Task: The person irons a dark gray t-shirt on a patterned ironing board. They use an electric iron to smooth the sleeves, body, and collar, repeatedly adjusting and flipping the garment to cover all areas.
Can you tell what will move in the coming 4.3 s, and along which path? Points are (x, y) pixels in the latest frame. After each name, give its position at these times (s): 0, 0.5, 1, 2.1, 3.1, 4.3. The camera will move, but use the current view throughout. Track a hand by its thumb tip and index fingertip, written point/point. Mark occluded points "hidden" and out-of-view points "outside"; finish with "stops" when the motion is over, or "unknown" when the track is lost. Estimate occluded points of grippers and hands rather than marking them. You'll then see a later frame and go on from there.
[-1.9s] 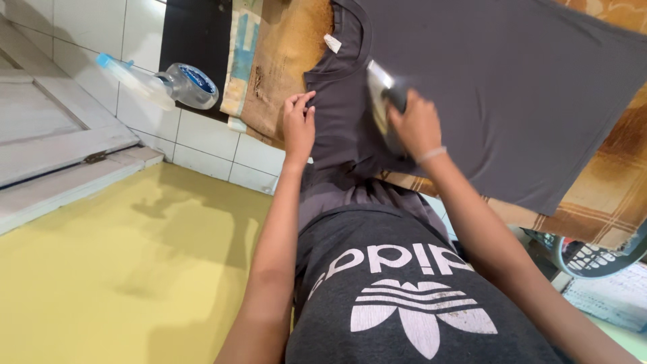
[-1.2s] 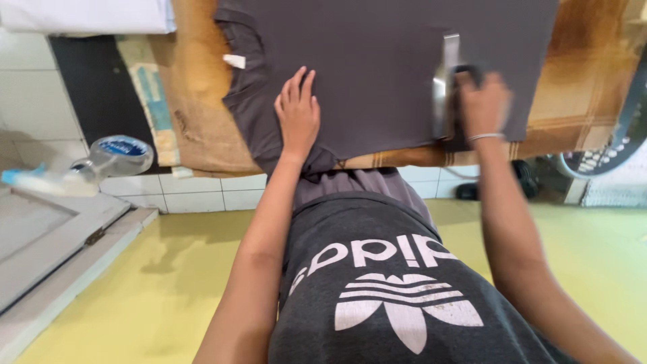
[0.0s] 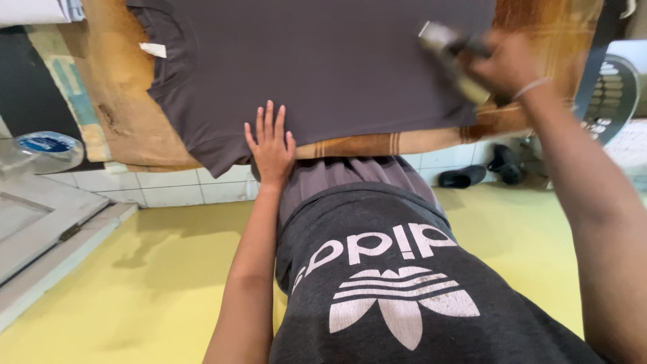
electric iron with black handle: (463, 63) (431, 67) outside outside outside outside
left hand: (288, 134)/(281, 107) (284, 119)/(269, 98) (282, 112)/(271, 92) (266, 104)/(262, 84) (197, 7)/outside (275, 101)/(261, 71)
right hand: (462, 65)/(474, 59) (421, 85)/(437, 78) outside outside outside outside

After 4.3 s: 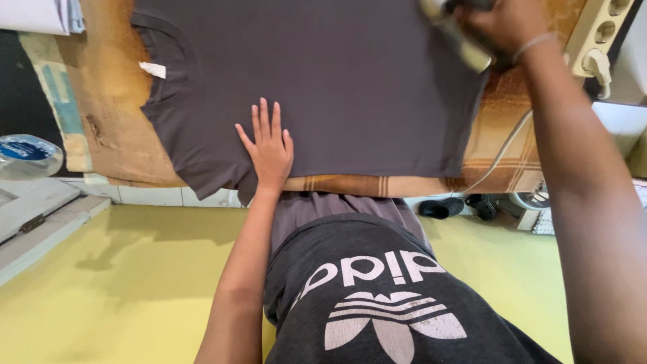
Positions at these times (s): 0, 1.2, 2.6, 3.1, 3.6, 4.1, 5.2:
electric iron with black handle: (463, 28) (497, 74) (539, 137) stops
dark gray t-shirt: (313, 76) (313, 76) (325, 82) (345, 72) (295, 166) (360, 164) (350, 63)
left hand: (285, 131)/(275, 102) (275, 132)/(268, 103) (214, 164)/(183, 153) (206, 161)/(215, 160) (21, 241)/(58, 195) outside outside
right hand: (470, 22)/(474, 14) (491, 51)/(505, 42) (473, 147)/(486, 147) (495, 129)/(493, 123) (634, 191)/(613, 160) outside/(635, 121) outside

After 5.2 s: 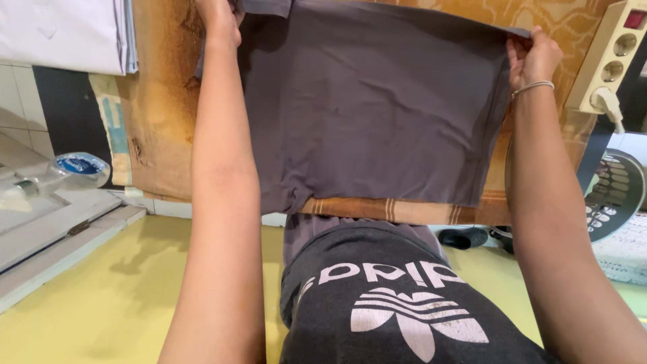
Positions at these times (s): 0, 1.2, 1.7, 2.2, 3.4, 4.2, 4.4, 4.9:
dark gray t-shirt: (369, 106) (372, 110) (356, 103) (349, 109) (345, 141) (348, 155) (341, 169) (338, 164)
right hand: (540, 26)/(535, 29) (533, 22)/(537, 14) (480, 107)/(494, 92) (470, 187)/(481, 179) (498, 199)/(501, 204) (491, 217)/(506, 218) (426, 234)/(437, 225) (393, 235)/(390, 230)

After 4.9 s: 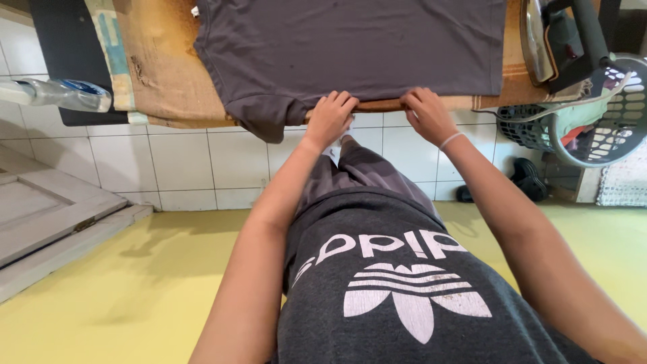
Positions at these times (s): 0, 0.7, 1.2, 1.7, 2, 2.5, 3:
dark gray t-shirt: (349, 36) (352, 34) (351, 30) (353, 32) (360, 32) (362, 33) (354, 31)
left hand: (350, 118)/(356, 103) (311, 104)/(319, 91) (308, 112)/(317, 93) (288, 118)/(291, 98) (234, 86)/(225, 93) (227, 96)/(229, 103) (310, 111)/(304, 97)
right hand: (409, 111)/(405, 104) (377, 100)/(360, 78) (455, 79)/(440, 54) (498, 105)/(491, 75) (471, 108)/(467, 75) (452, 109)/(449, 82) (553, 65)/(591, 37)

